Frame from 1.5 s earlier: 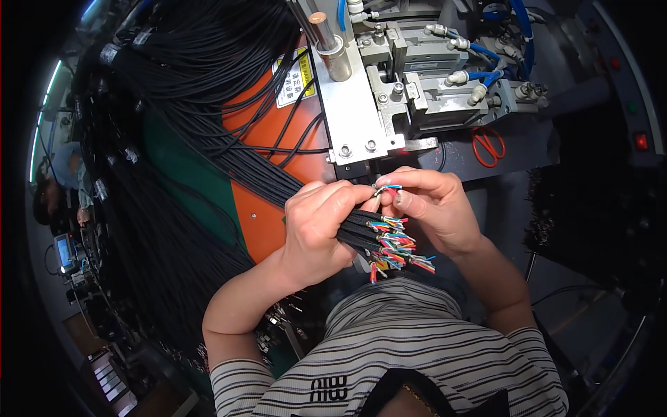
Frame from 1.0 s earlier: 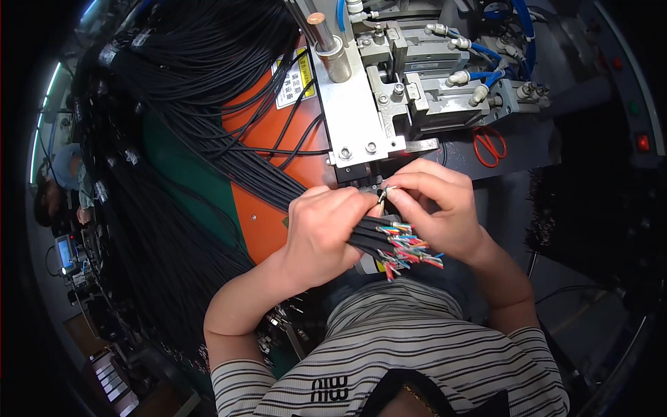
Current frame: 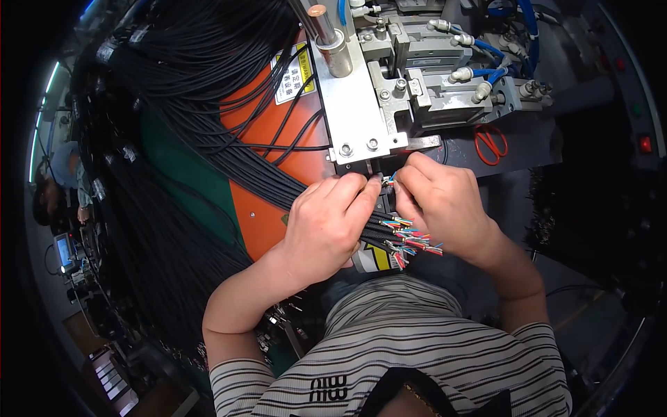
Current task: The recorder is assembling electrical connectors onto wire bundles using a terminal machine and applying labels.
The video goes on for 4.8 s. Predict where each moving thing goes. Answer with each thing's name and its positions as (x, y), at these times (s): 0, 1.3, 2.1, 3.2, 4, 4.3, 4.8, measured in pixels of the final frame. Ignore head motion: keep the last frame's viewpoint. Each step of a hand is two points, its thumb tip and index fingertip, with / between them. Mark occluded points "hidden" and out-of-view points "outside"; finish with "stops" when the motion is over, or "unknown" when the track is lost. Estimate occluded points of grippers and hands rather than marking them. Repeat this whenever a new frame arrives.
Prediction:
bundle of black cables with colored wire ends: (375, 229) (324, 245) (374, 263) (365, 246) (364, 239) (340, 235) (318, 229)
left hand: (362, 219)/(376, 181) (311, 216)/(323, 183) (370, 245)/(367, 216) (381, 247)/(375, 221) (384, 236)/(384, 206) (367, 247)/(369, 208) (356, 219)/(357, 220)
right hand: (399, 189)/(403, 184) (402, 183)/(402, 175) (411, 202)/(392, 196) (400, 208)/(386, 200) (410, 201)/(398, 199) (399, 208)/(384, 204) (390, 211)/(373, 205)

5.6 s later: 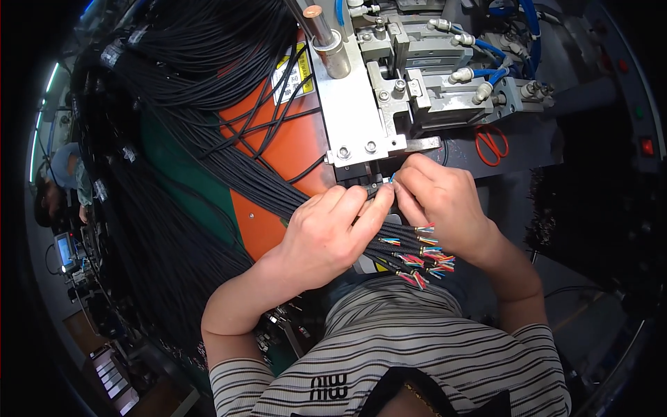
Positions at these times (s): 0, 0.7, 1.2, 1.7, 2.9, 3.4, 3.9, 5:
bundle of black cables with colored wire ends: (386, 245) (393, 253) (641, 288) hidden (388, 272) (371, 266) (351, 238) (405, 239)

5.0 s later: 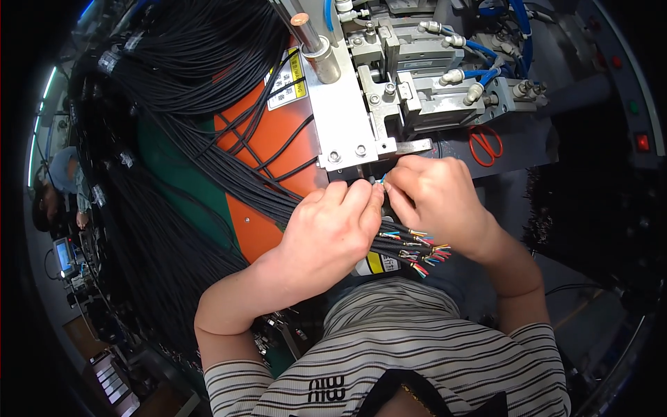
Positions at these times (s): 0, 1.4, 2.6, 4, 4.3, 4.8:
bundle of black cables with colored wire ends: (388, 239) (398, 281) (365, 263) (348, 259) (348, 269) (353, 283)
left hand: (354, 230)/(377, 187) (379, 284)/(398, 220) (345, 247)/(360, 216) (338, 245)/(346, 219) (341, 248)/(345, 226) (342, 245)/(338, 233)
right hand: (394, 187)/(396, 182) (444, 233)/(432, 218) (387, 224)/(384, 205) (370, 224)/(367, 208) (370, 225)/(361, 214) (370, 230)/(358, 219)

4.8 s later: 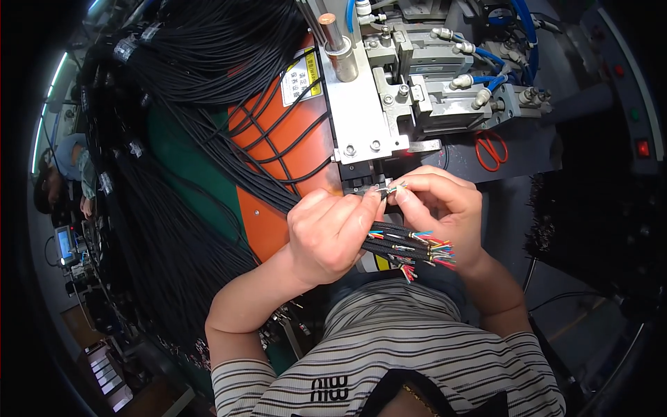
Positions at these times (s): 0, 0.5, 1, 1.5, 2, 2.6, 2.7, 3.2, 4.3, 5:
bundle of black cables with colored wire ends: (386, 241) (383, 235) (373, 225) (390, 223) (393, 211) (390, 204) (389, 206) (392, 215) (400, 212) (337, 232)
left hand: (376, 208)/(377, 192) (377, 207)/(373, 188) (374, 197)/(369, 182) (369, 206)/(382, 175) (372, 208)/(386, 165) (374, 195)/(384, 163) (376, 194)/(382, 165) (371, 207)/(381, 173) unknown
right hand: (401, 194)/(392, 184) (401, 190)/(391, 178) (391, 185)/(382, 175) (406, 183)/(409, 178) (408, 177)/(410, 172) (404, 171)/(406, 166) (403, 169)/(406, 164) (405, 177)/(407, 174) (408, 168)/(408, 159) (392, 190)/(395, 187)

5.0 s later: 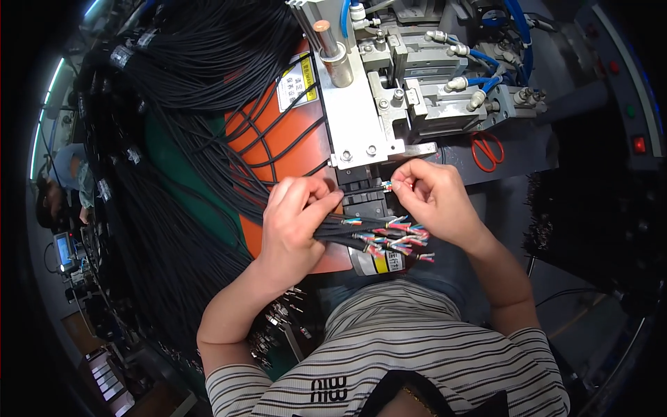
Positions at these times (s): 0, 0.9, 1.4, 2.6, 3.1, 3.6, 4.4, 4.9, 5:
bundle of black cables with colored wire ends: (342, 229) (389, 234) (375, 227) (392, 219) (384, 215) (409, 218) (415, 211) (420, 216) (417, 217)
left hand: (324, 218)/(342, 190) (405, 213)/(399, 195) (404, 218)/(401, 215) (402, 211)/(405, 195) (406, 204)/(407, 203) (414, 214)/(420, 207) (391, 204)/(414, 161) stops
right hand: (396, 186)/(399, 183) (422, 190)/(415, 173) (447, 189)/(419, 191) (432, 184)/(414, 172) (429, 182)/(417, 179) (440, 188)/(434, 185) (430, 169)/(432, 164) (427, 168)/(428, 163) (423, 169)/(425, 162)

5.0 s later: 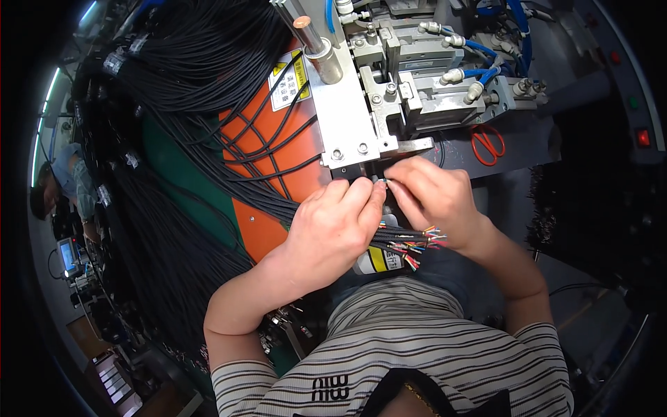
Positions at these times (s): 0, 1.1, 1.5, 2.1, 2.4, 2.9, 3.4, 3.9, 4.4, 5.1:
bundle of black cables with colored wire ends: (386, 238) (337, 247) (420, 234) hidden hidden hidden (258, 333) (306, 276) (324, 242) (346, 239)
left hand: (357, 225)/(382, 182) (358, 231)/(348, 214) (405, 219)/(434, 172) unknown
right hand: (392, 184)/(395, 177) (394, 187)/(364, 193) (444, 183)/(438, 173) unknown

